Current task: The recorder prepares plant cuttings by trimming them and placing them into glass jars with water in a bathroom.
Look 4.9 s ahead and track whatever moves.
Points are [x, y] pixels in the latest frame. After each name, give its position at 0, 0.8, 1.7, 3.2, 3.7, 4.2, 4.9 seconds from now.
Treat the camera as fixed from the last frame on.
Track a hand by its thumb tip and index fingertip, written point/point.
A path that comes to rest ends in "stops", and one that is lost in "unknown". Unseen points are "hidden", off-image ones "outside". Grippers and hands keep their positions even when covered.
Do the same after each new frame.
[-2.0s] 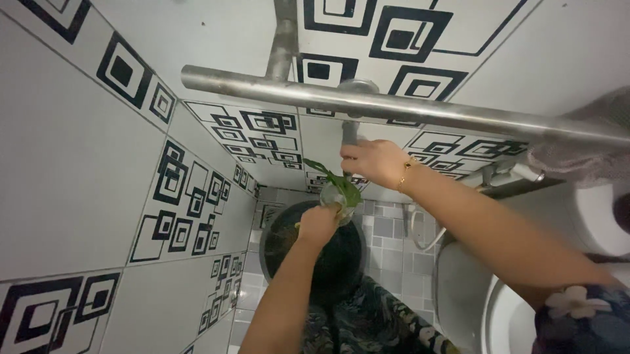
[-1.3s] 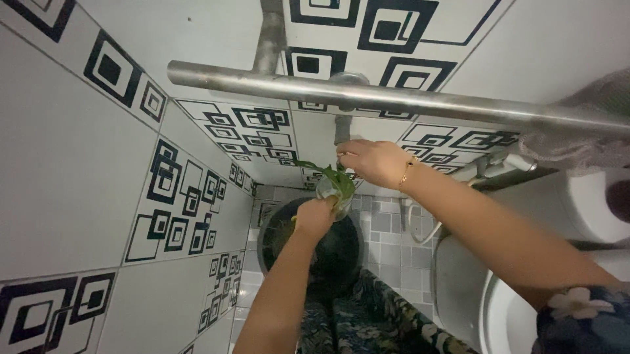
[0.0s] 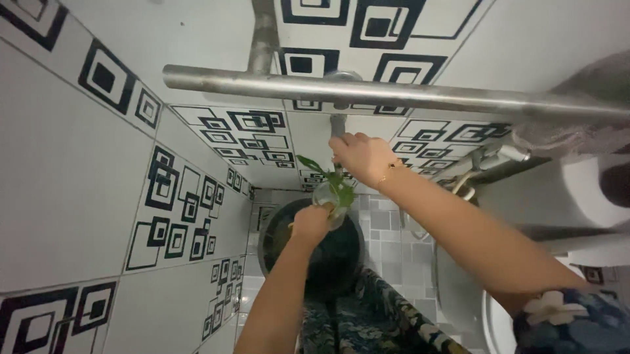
clear glass jar: [330, 204] [522, 289] outside outside outside outside outside
monstera cutting with roots: [335, 185] [545, 270] outside [602, 328] [616, 329] stops
metal faucet handle: [338, 149] [339, 165] stops
left hand: [326, 217]/[329, 209] [514, 291]/[506, 282] outside outside/[623, 291] outside outside outside
right hand: [337, 162]/[336, 150] [536, 321]/[537, 306] outside outside outside outside outside

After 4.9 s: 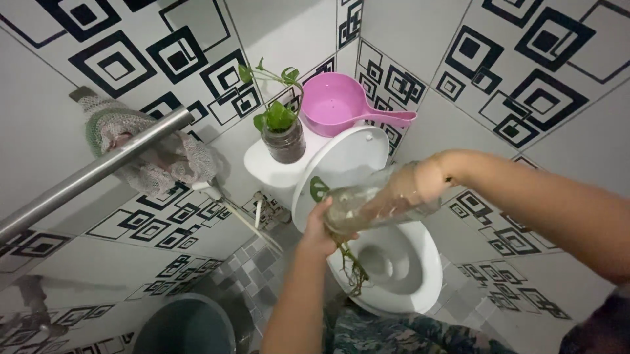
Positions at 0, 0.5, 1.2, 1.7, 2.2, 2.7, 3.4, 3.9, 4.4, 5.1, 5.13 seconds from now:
clear glass jar: [382, 198] [373, 197] [366, 239] [363, 226] [376, 211] [371, 191] [267, 230] [89, 347] outside outside outside
monstera cutting with roots: [341, 244] [354, 249] [299, 238] [324, 204] [282, 113] [311, 86] [123, 166] outside outside outside outside
metal faucet handle: [37, 320] [37, 320] [37, 320] [37, 320] [37, 320] [37, 320] [37, 320] [37, 320] [37, 320] [37, 320] [22, 308]
left hand: [329, 195]/[344, 201] [329, 202]/[352, 201] [331, 239]/[317, 245] [333, 213]/[335, 205] [301, 113]/[298, 103] [353, 85]/[351, 80] [165, 152]/[169, 148] [67, 299]/[60, 261] outside outside outside
right hand: [394, 209]/[367, 211] [418, 207]/[400, 198] [400, 215]/[399, 229] [399, 221]/[398, 240] [413, 174]/[399, 187] [364, 198]/[392, 190] [263, 242]/[280, 223] [80, 345]/[86, 326] outside [11, 335]/outside [20, 327]/outside

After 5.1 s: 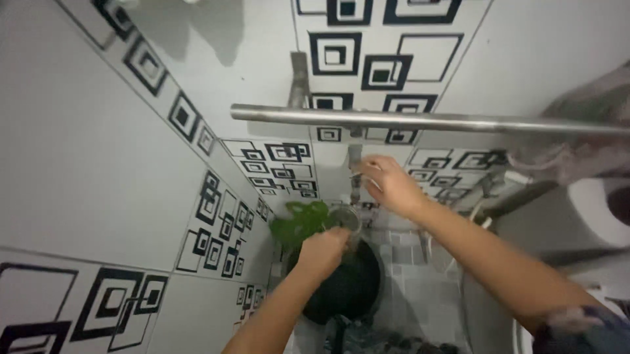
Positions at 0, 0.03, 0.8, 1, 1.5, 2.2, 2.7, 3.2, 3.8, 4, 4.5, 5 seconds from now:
clear glass jar: [344, 227] [342, 224] [356, 213] [356, 214] [358, 214] [358, 215] [357, 214] [357, 214] [356, 217] [355, 217] [364, 240] [542, 253]
monstera cutting with roots: [303, 223] [300, 220] [321, 206] [322, 206] [323, 205] [323, 204] [323, 203] [322, 203] [322, 205] [321, 205] [331, 216] [506, 196]
left hand: [345, 248]/[343, 240] [343, 246]/[342, 239] [353, 224]/[354, 224] [353, 224]/[354, 223] [354, 223]/[353, 223] [350, 221]/[352, 220] [351, 223]/[352, 220] [351, 224]/[351, 222] [352, 224]/[352, 223] [350, 226]/[352, 223] [358, 248]/[357, 243] [538, 262]/[546, 253]
right hand: [363, 184]/[354, 171] [364, 183]/[352, 170] [363, 185]/[360, 183] [364, 184]/[362, 182] [362, 184]/[362, 182] [367, 184]/[361, 182] [373, 185]/[363, 180] [373, 183]/[363, 178] [370, 184]/[362, 181] [367, 186]/[359, 181] [396, 207]/[389, 181] [557, 287]/[546, 226]

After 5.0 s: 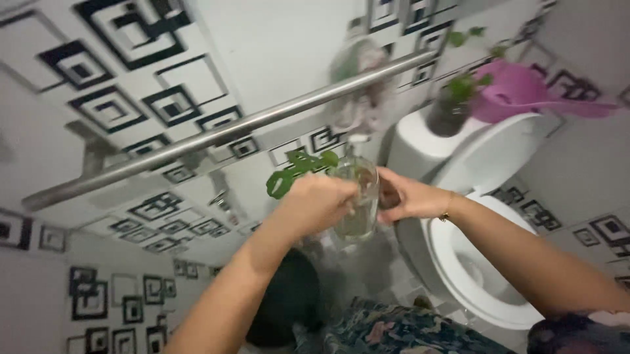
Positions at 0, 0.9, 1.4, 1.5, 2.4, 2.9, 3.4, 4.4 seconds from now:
clear glass jar: [355, 200] [541, 105] [486, 98] [479, 101] [442, 106] [446, 99] [446, 97] [435, 101]
monstera cutting with roots: [303, 170] [497, 80] [445, 82] [437, 87] [406, 106] [408, 97] [411, 97] [431, 69]
dark jar with pothos plant: [448, 112] [448, 112] [448, 112] [448, 112] [448, 117] [453, 109] [451, 108] [461, 101]
left hand: [348, 210]/[351, 200] [504, 127]/[509, 114] [464, 125]/[465, 114] [456, 127]/[459, 116] [425, 133]/[431, 121] [424, 119]/[430, 112] [431, 121]/[443, 102] [428, 126]/[435, 102]
right hand: [377, 219]/[359, 176] [568, 90]/[566, 85] [540, 86]/[539, 76] [513, 109]/[512, 102] [462, 114]/[455, 109] [465, 105]/[454, 98] [463, 104]/[459, 101] [434, 74]/[436, 65]

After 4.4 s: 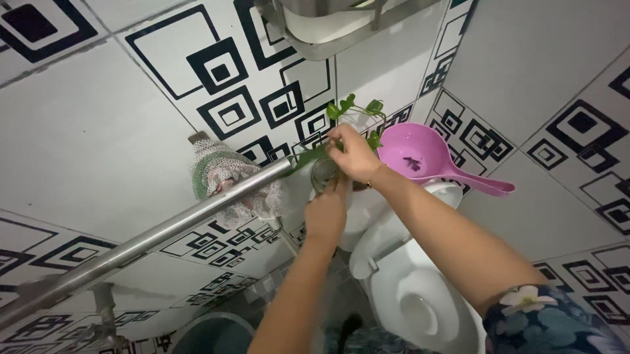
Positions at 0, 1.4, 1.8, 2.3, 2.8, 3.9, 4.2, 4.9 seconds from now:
monstera cutting with roots: [315, 155] [332, 130] [329, 133] [333, 143] stops
pink plastic water dipper: [414, 154] [414, 154] [414, 154] [414, 154] [420, 159] [527, 215] [536, 248] [546, 264]
left hand: [334, 203]/[338, 175] [334, 198]/[340, 176] [337, 195]/[325, 167] [346, 210]/[311, 196] [391, 227]/[385, 219] [465, 237]/[471, 238] [479, 242]/[473, 240] [505, 269]/[491, 267]
right hand: [330, 148]/[331, 138] [329, 140]/[341, 132] [326, 144]/[341, 130] [411, 163]/[409, 152] [445, 188]/[454, 201] [544, 272]/[544, 283] [553, 310]/[554, 311] [550, 327]/[543, 332]

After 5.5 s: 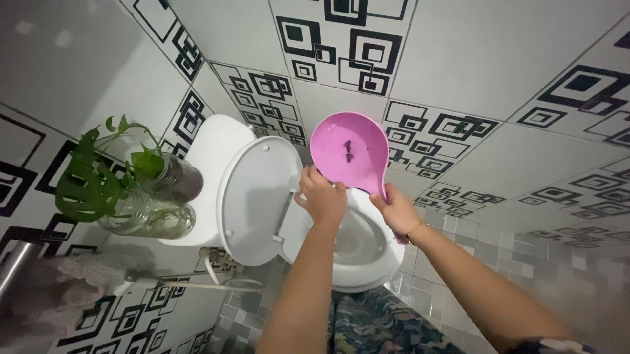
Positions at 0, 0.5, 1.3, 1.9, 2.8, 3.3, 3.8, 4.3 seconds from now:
pink plastic water dipper: [350, 151] [354, 151] [351, 150] [351, 148] [349, 144] [348, 138] [349, 139] [266, 139]
left hand: [339, 183]/[312, 167] [340, 184]/[346, 177] [335, 187]/[341, 181] [334, 185]/[340, 177] [331, 182]/[338, 171] [330, 175]/[341, 157] [324, 177]/[331, 167] [256, 200]/[251, 179]
right hand: [371, 195]/[380, 200] [377, 193]/[387, 192] [376, 198]/[387, 194] [374, 202]/[383, 194] [371, 203]/[380, 193] [372, 201]/[382, 187] [368, 199]/[373, 195] [309, 204]/[305, 197]

